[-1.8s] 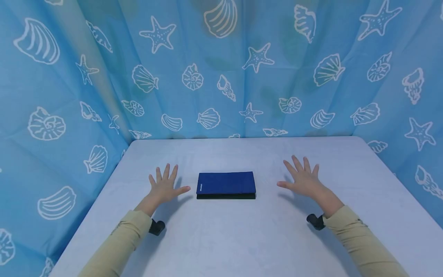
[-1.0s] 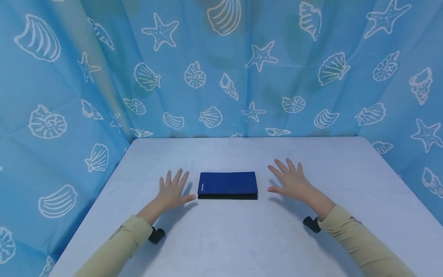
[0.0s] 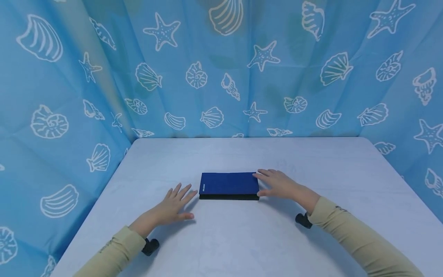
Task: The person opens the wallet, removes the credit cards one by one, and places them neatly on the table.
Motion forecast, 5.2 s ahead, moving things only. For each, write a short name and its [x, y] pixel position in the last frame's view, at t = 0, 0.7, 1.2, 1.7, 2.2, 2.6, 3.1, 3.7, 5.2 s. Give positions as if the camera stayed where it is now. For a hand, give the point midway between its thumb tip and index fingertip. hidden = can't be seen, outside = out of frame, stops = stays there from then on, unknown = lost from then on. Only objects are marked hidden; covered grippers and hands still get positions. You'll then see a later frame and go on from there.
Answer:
blue wallet with black interior: [229, 185] [229, 185] [230, 186] [229, 185] [229, 185] [229, 184] [229, 179] stops
right hand: [257, 182] [255, 185] [256, 186] [256, 184] [258, 182] [257, 173] [257, 159] [259, 157] [258, 175]

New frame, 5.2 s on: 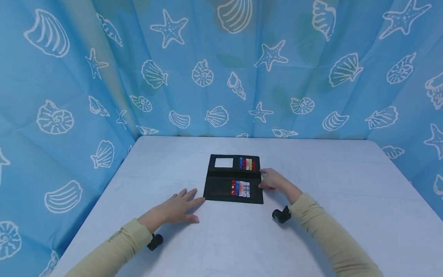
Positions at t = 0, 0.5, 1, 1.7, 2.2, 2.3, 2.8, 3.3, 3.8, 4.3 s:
left hand: [207, 206] [212, 187] [218, 176] unknown
right hand: [262, 176] [263, 178] [263, 178] [263, 178] [263, 177] [263, 175] [259, 168] [257, 166] stops

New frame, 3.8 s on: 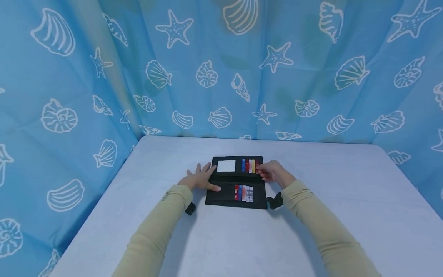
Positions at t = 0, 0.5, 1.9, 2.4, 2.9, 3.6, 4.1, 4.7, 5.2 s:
red VIP card: [257, 166] [257, 166] [264, 168] [266, 169] [269, 169] [284, 168] [285, 166] [283, 163] [283, 163]
right hand: [260, 166] [260, 166] [273, 168] [278, 168] [283, 167] [298, 166] stops

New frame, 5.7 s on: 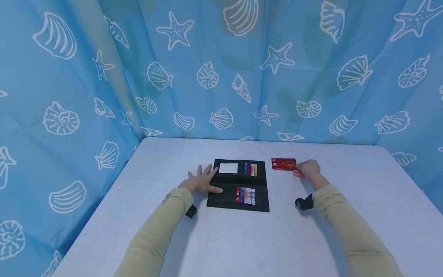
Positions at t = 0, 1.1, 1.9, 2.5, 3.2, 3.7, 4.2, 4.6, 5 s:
right hand: [299, 164] [286, 164] [262, 169] stops

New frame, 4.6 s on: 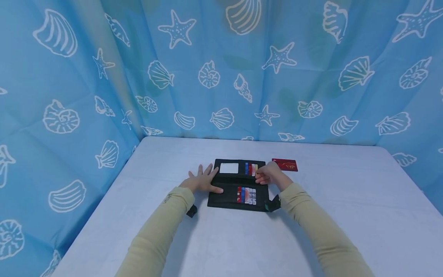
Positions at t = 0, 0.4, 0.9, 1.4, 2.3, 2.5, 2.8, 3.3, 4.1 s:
gold card: [256, 169] [257, 170] [258, 169] [263, 171] [268, 171] [272, 171] [279, 171] [298, 169] [313, 170]
right hand: [260, 169] [259, 170] [262, 170] [270, 171] [281, 171] [285, 172] [292, 172] [311, 172] [328, 172]

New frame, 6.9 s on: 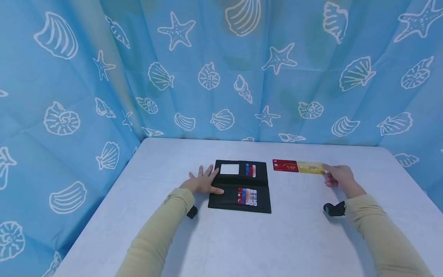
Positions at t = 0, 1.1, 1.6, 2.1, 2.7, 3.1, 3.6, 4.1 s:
right hand: [326, 167] [283, 164] [268, 164] [261, 168] [258, 171] stops

